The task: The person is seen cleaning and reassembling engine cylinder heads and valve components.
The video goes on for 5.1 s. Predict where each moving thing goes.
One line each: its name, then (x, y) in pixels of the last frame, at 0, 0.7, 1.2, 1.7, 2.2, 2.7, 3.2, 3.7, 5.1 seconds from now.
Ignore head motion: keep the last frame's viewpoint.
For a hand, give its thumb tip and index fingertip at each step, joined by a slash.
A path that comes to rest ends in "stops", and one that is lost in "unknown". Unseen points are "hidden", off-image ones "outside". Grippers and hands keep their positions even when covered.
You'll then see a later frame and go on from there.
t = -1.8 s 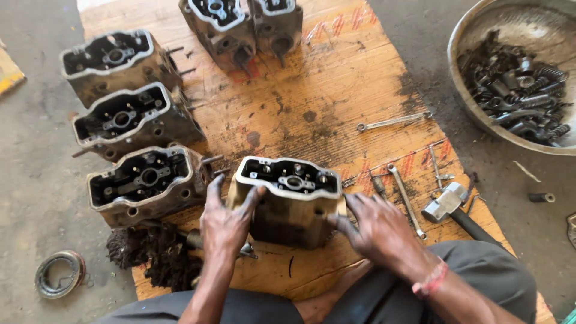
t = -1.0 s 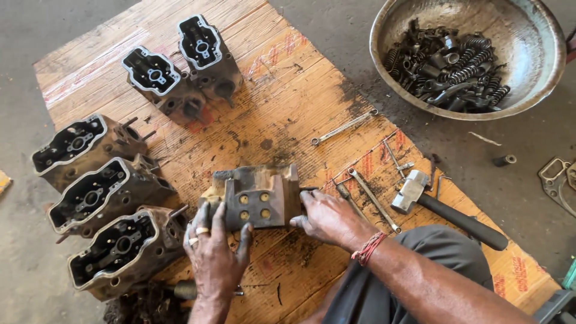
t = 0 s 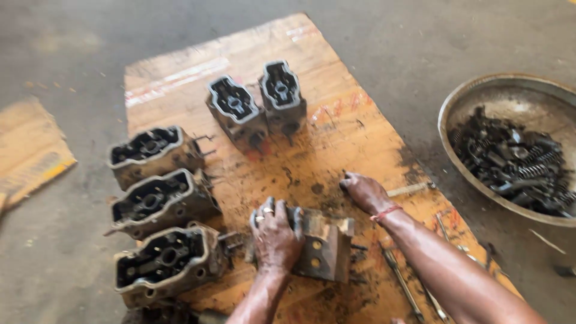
rusty cylinder head with four brass plugs: (308, 245) (309, 248) (307, 251) (294, 228) (322, 230) (348, 231) (300, 244) stops
right hand: (345, 186)/(347, 187) (339, 171)/(338, 172) (294, 184)/(294, 185) (292, 194)/(289, 192) (312, 187)/(304, 184) (334, 185)/(328, 184) (290, 182)/(295, 183) (298, 174)/(300, 176) (407, 113)/(404, 111)

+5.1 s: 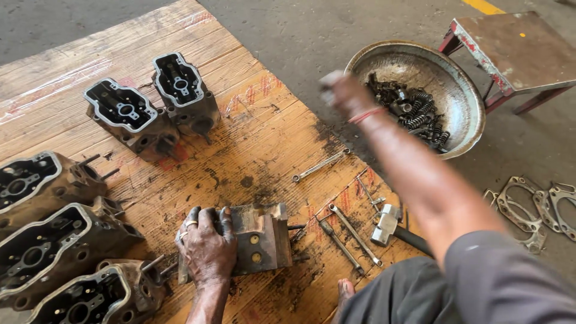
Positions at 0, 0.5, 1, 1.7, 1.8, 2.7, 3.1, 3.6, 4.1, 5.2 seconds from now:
rusty cylinder head with four brass plugs: (241, 240) (243, 241) (241, 243) (250, 248) (254, 263) (249, 262) (248, 264) (240, 274) (246, 266) (237, 257)
left hand: (225, 211)/(211, 212) (225, 211)/(211, 215) (228, 214)/(217, 213) (232, 213)/(227, 203) (239, 218)/(238, 204) outside/(214, 313) outside outside/(199, 321) (230, 322)/(219, 308) (212, 305)/(214, 300)
right hand: (324, 94)/(321, 92) (409, 33)/(419, 27) (263, 207)/(272, 197) (268, 220)/(279, 219) (273, 233)/(284, 235) (282, 230)/(285, 222) (289, 226)/(287, 222) (284, 222)/(280, 227) (288, 219)/(287, 222) (265, 219)/(273, 234)

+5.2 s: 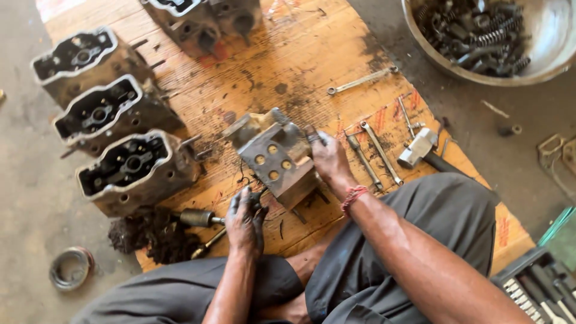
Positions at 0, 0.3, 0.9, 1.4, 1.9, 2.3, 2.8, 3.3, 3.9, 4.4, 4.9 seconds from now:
rusty cylinder head with four brass plugs: (274, 159) (286, 156) (279, 155) (285, 160) (278, 158) (278, 159) (280, 158) (277, 158) (277, 156) (279, 156) (281, 155)
dark engine valve: (257, 196) (265, 193) (253, 198) (248, 200) (244, 202) (243, 208) (246, 202) (245, 202) (244, 201) (248, 195) (252, 191)
left hand: (243, 195)/(246, 192) (251, 210)/(238, 194) (267, 209)/(240, 188) (237, 199)/(222, 185) (240, 204)/(238, 195) (239, 205)/(228, 199) (238, 206)/(227, 198) (241, 203)/(236, 193) (237, 207)/(232, 197) (252, 205)/(236, 194) (257, 194)/(251, 183)
right hand: (308, 129)/(310, 149) (323, 129)/(322, 140) (322, 129)/(323, 140) (325, 132)/(320, 152) (302, 140)/(303, 151) (302, 137)/(299, 148) (305, 137)/(301, 145) (301, 139)/(298, 147) (304, 137)/(298, 143) (306, 137)/(302, 144) (305, 137)/(303, 146)

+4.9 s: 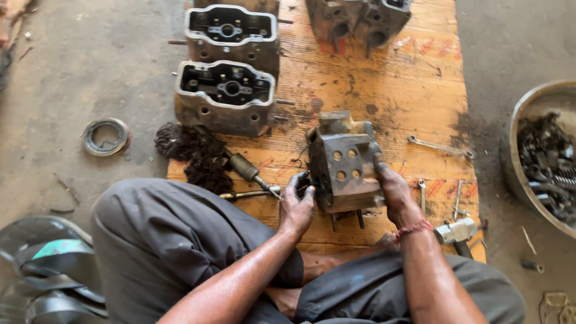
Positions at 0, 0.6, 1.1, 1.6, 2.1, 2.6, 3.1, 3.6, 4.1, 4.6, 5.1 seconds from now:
dark engine valve: (304, 181) (300, 184) (304, 186) (312, 184) (317, 185) (308, 185) (311, 188) (307, 193) hidden hidden hidden
left hand: (312, 186)/(310, 174) (303, 182)/(303, 177) (309, 186)/(307, 177) (318, 183)/(318, 182) (322, 190)/(322, 182) (309, 195)/(311, 180) (316, 200)/(312, 181) (311, 204)/(301, 178) (323, 195)/(305, 157) (326, 186)/(296, 157) (326, 190)/(293, 160)
right hand: (380, 159)/(367, 166) (384, 154)/(370, 166) (386, 156)/(374, 167) (387, 156)/(372, 168) (384, 156)/(375, 171) (382, 160)/(373, 165) (375, 156)/(363, 162) (377, 153)/(365, 160) (365, 146)/(370, 142) (370, 142)/(368, 142) (380, 137)/(363, 144)

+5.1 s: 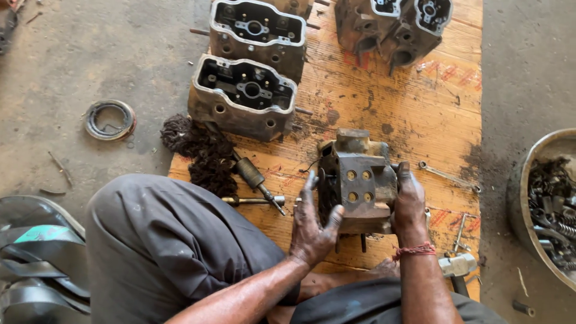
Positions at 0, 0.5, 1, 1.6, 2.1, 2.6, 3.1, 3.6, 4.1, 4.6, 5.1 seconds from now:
left hand: (343, 210)/(313, 173) (328, 198)/(301, 167) (331, 199)/(317, 172) (328, 198)/(310, 168) (354, 214)/(321, 169) (336, 204)/(304, 170) (336, 200)/(302, 166) (337, 199)/(310, 162) (311, 181)/(305, 172) (329, 185)/(314, 167) (330, 180)/(312, 163)
right hand: (407, 162)/(385, 166) (409, 162)/(386, 162) (411, 167)/(394, 170) (411, 164)/(390, 164) (428, 168)/(414, 172) (425, 163)/(411, 166) (428, 163)/(414, 165) (419, 159)/(396, 163) (400, 159)/(378, 162) (413, 158)/(387, 162) (414, 157)/(386, 161)

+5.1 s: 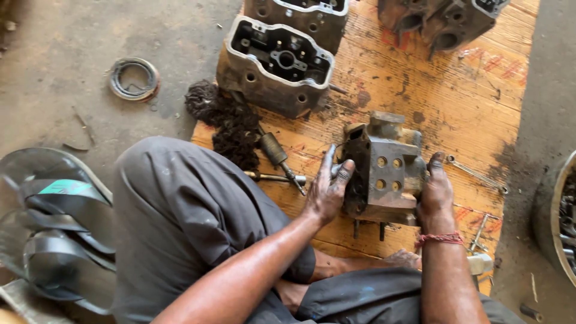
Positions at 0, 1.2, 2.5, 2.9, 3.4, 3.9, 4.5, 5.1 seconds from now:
left hand: (354, 167)/(333, 147) (345, 167)/(329, 148) (354, 171)/(338, 149) (340, 172)/(334, 159) (347, 191)/(336, 159) (350, 192)/(336, 161) (354, 191)/(343, 160) (364, 197)/(355, 166)
right hand: (440, 153)/(407, 154) (438, 153)/(421, 159) (435, 154)/(406, 154) (400, 170)/(394, 166) (408, 163)/(398, 164) (410, 165)/(398, 165) (407, 163)/(402, 158) (401, 169)/(395, 162)

